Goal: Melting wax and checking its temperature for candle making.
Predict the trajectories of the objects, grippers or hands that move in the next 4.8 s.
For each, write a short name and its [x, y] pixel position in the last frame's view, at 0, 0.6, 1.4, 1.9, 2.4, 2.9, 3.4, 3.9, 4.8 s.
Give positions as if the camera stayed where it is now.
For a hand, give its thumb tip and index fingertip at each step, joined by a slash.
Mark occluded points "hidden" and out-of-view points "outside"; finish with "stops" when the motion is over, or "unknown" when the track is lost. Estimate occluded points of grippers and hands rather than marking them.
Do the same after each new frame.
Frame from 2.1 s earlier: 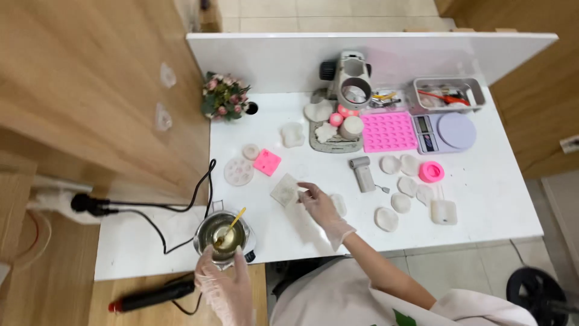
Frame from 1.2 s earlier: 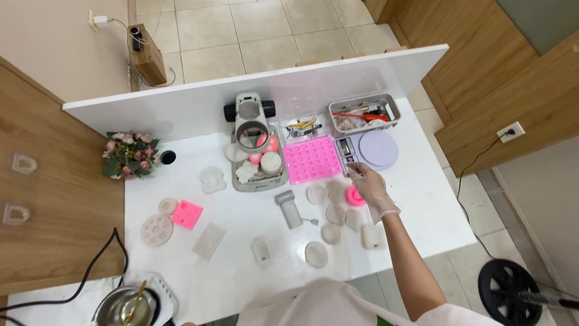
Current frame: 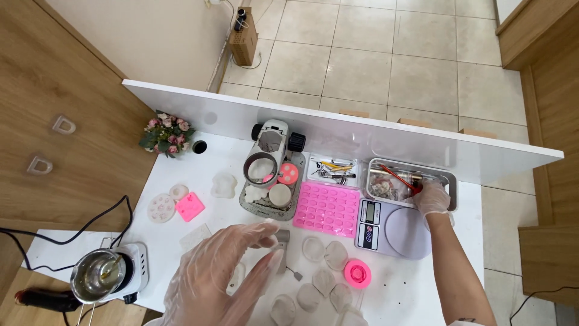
red digital probe thermometer: [413, 188] [426, 179] [242, 226] outside outside outside outside outside outside
red thermometer probe cover: [394, 174] [404, 170] [183, 199] outside outside outside outside outside outside
left hand: [274, 262]/[276, 226] [247, 275]/[247, 249] outside outside outside outside outside outside outside
right hand: [417, 198]/[421, 187] [427, 186]/[433, 176] [272, 209]/[269, 188] [96, 320]/[86, 298] outside outside outside outside outside

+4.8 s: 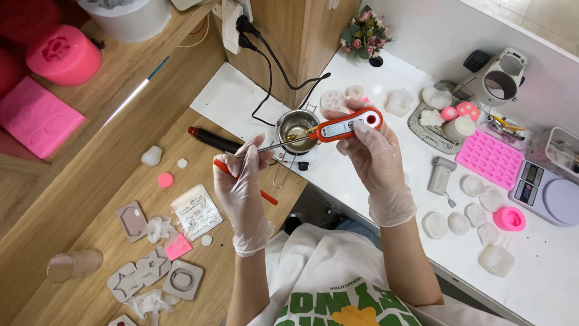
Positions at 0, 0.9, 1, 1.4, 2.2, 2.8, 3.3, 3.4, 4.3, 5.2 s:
red digital probe thermometer: [331, 130] [348, 129] [350, 125] [356, 127] [348, 132] [351, 133] [350, 131] [349, 132] [345, 135] [347, 138]
red thermometer probe cover: [246, 182] [270, 177] [271, 177] [244, 187] [242, 188] [236, 187] [235, 187] [235, 188] [238, 186] [246, 184]
left hand: [252, 148]/[236, 169] [281, 148]/[270, 166] [278, 150]/[269, 165] [248, 164]/[241, 176] [245, 165]/[239, 177] [239, 165]/[233, 178] [238, 166]/[231, 179] [239, 166]/[232, 179] [241, 165]/[234, 178] [222, 163]/[237, 176]
right hand: [359, 125]/[352, 103] [374, 118]/[357, 112] [376, 116]/[359, 111] [376, 120]/[365, 116] [381, 123]/[354, 120] [384, 123]/[358, 121] [384, 122]/[358, 120] [383, 122]/[357, 120] [375, 125]/[351, 123] [377, 129]/[353, 126]

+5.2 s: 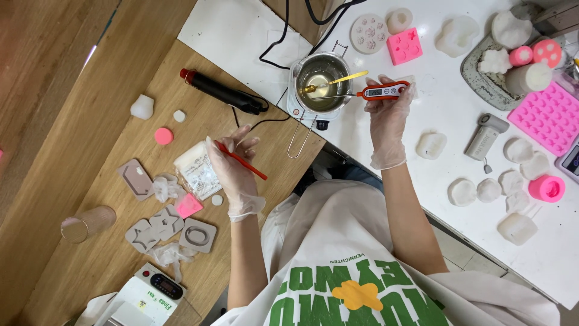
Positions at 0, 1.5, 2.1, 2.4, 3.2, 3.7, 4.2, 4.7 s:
red thermometer probe cover: [241, 160] [273, 138] stops
left hand: [208, 135]/[229, 151] [273, 150]/[266, 142] [273, 155]/[267, 136] stops
right hand: [415, 85]/[382, 76] [420, 83]/[384, 75] [402, 80]/[381, 74] [402, 80]/[383, 75] [399, 81]/[380, 76] stops

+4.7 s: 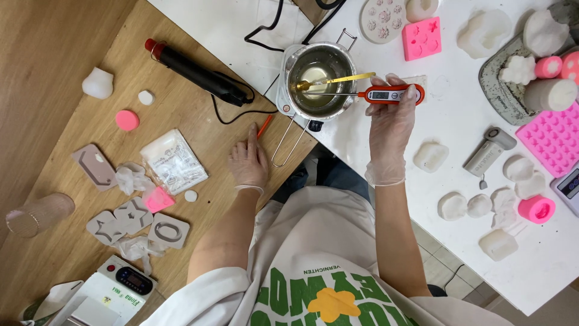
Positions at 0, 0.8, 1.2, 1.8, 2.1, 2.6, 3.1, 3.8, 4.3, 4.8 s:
right hand: [416, 88]/[394, 79] [415, 88]/[392, 79] [415, 87]/[393, 79] [417, 88]/[394, 79] [416, 88]/[394, 79] [417, 88]/[395, 79] [417, 88]/[394, 80] [417, 88]/[394, 79] [427, 91]/[395, 78] [420, 89]/[395, 80]

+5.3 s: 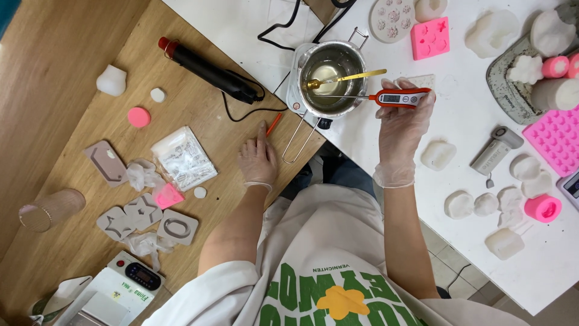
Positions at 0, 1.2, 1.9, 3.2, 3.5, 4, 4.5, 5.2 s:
red digital probe thermometer: [386, 98] [388, 98] [389, 98] [391, 96] [390, 95] [401, 98] [475, 118] outside
red thermometer probe cover: [271, 128] [271, 127] [272, 128] [271, 127] [272, 128] [276, 124] [276, 141] outside
left hand: [270, 145]/[264, 123] [270, 144]/[264, 122] [270, 145]/[265, 124] [270, 144]/[264, 123] [270, 145]/[264, 123] [271, 141]/[266, 120] [270, 143]/[266, 141] [485, 189]/[523, 186]
right hand: [437, 95]/[404, 82] [419, 94]/[406, 84] [420, 93]/[407, 82] [421, 91]/[410, 82] [421, 91]/[409, 83] [433, 94]/[419, 87] [529, 116]/[503, 98] outside

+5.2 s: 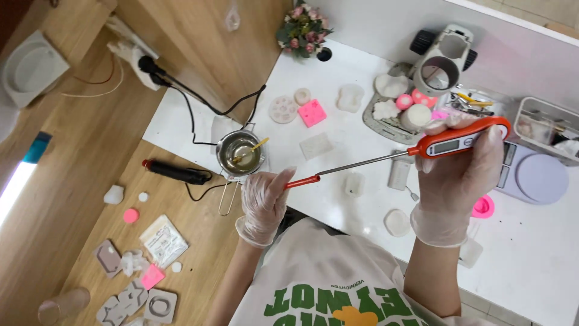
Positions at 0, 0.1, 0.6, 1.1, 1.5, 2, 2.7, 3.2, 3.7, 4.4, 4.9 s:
red digital probe thermometer: [437, 146] [479, 152] [577, 152] [519, 149] [526, 156] outside [558, 112] hidden hidden hidden hidden
red thermometer probe cover: [291, 185] [322, 178] [412, 140] [469, 120] [513, 129] [561, 107] [548, 94] outside hidden hidden hidden
gold stirring spoon: [250, 151] [250, 151] [250, 151] [250, 151] [250, 151] [250, 151] [250, 151] [250, 151] [271, 166] [255, 179] [254, 175]
left hand: [289, 182]/[290, 169] [308, 177]/[311, 164] [360, 154]/[375, 138] [407, 141]/[427, 132] [471, 148]/[490, 122] [397, 160]/[403, 135] [367, 176]/[364, 157] [298, 190]/[283, 175] [243, 212]/[239, 204] [248, 200]/[256, 204] [254, 193]/[257, 206]
right hand: [495, 137]/[459, 124] [547, 145]/[515, 126] outside [576, 150]/[537, 140] [571, 161]/[547, 149] outside outside [364, 147]/[359, 144] [292, 151]/[296, 162] [272, 183]/[276, 183] [273, 186]/[272, 191]

